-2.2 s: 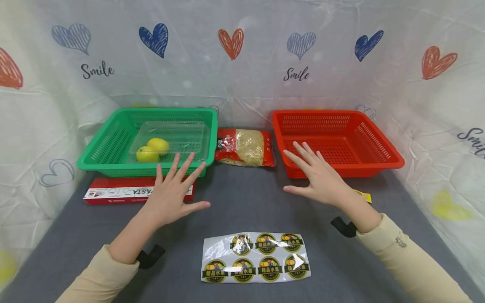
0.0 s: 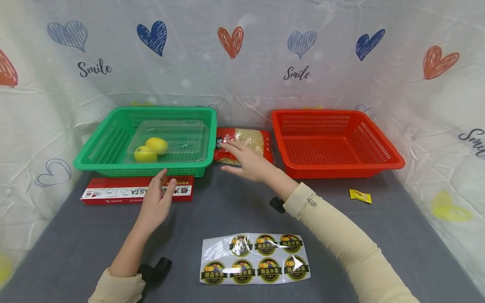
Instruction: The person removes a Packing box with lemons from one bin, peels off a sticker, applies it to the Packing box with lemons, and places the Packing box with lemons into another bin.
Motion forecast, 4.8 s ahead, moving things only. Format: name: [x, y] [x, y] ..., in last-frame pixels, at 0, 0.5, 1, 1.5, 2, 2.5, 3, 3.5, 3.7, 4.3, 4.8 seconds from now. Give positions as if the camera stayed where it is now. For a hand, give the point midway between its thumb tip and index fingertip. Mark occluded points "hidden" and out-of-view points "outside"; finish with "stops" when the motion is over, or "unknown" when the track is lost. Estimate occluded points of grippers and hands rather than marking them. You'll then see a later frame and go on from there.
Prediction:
left hand: [169, 176] [156, 165] stops
right hand: [219, 157] [212, 151] [201, 149] [192, 149] [185, 146] [181, 148] [184, 136] [185, 135] [185, 133] [180, 134] [179, 134]

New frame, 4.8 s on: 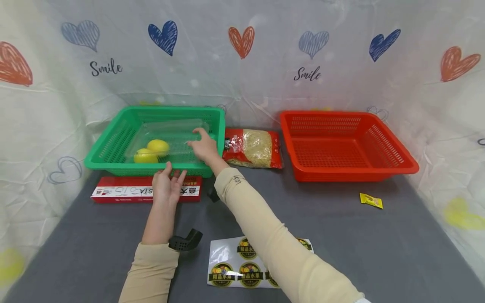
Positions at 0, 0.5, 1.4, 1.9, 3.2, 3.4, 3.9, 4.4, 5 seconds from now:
clear plastic box with lemons: [169, 141] [168, 135] [186, 123] [216, 135] [259, 181] [260, 186] [261, 193] [261, 201] [257, 202]
right hand: [188, 134] [191, 129] [221, 115] [251, 126] [301, 174] [302, 179] [303, 188] [301, 195] [293, 197]

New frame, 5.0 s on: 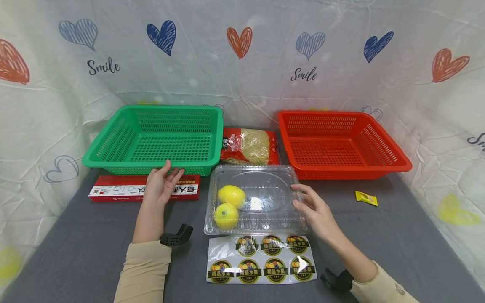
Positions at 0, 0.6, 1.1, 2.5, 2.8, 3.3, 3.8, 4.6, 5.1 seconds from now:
clear plastic box with lemons: [255, 199] [254, 194] [253, 188] stops
left hand: [164, 161] [164, 161] [163, 162] [180, 171] [192, 186] [215, 221] [230, 246] stops
right hand: [291, 194] [287, 190] [285, 185] [300, 189] [299, 197] [280, 221] [257, 237] [245, 242] [244, 243]

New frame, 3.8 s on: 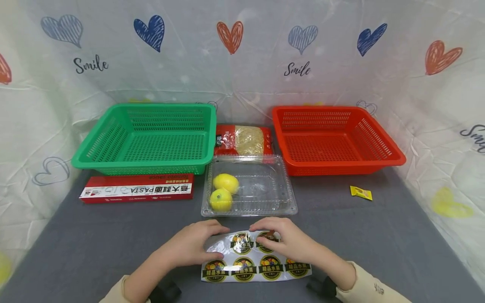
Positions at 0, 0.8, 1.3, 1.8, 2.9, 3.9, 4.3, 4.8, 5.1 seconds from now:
round black and gold sticker: [242, 243] [242, 243] [241, 244] [244, 247] [250, 233] [247, 208] [250, 193] [248, 182] [248, 179]
left hand: [225, 245] [225, 248] [225, 248] [225, 248] [239, 235] [235, 211] [237, 196] [238, 183] [238, 179]
right hand: [251, 236] [240, 241] [238, 241] [246, 242] [249, 229] [258, 210] [259, 196] [257, 183] [255, 179]

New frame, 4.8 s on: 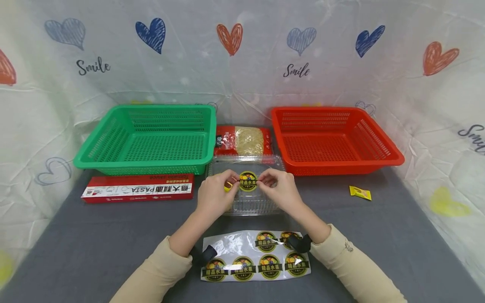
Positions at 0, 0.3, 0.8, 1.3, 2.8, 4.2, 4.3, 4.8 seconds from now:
left hand: [238, 182] [237, 179] [238, 177] [238, 179] [234, 178] [215, 173] stops
right hand: [256, 182] [255, 179] [254, 178] [254, 179] [255, 179] [293, 174] [296, 173] [313, 170]

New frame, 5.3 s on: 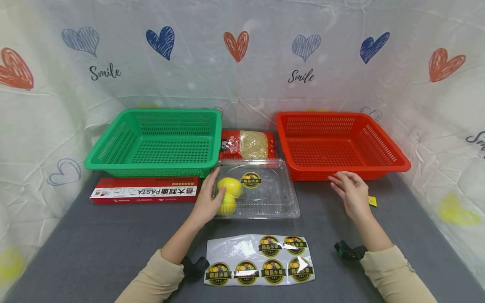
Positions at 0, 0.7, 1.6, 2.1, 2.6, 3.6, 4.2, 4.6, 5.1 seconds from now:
clear plastic box with lemons: [252, 189] [252, 189] [252, 188] [252, 195] [254, 199] [272, 171] [296, 150] [307, 143] [321, 139]
round black and gold sticker: [251, 180] [251, 180] [250, 179] [250, 185] [252, 188] [270, 160] [293, 140] [304, 133] [318, 129]
left hand: [220, 178] [221, 178] [218, 177] [217, 182] [217, 184] [230, 159] [257, 139] [269, 133] [284, 127]
right hand: [336, 172] [353, 165] stops

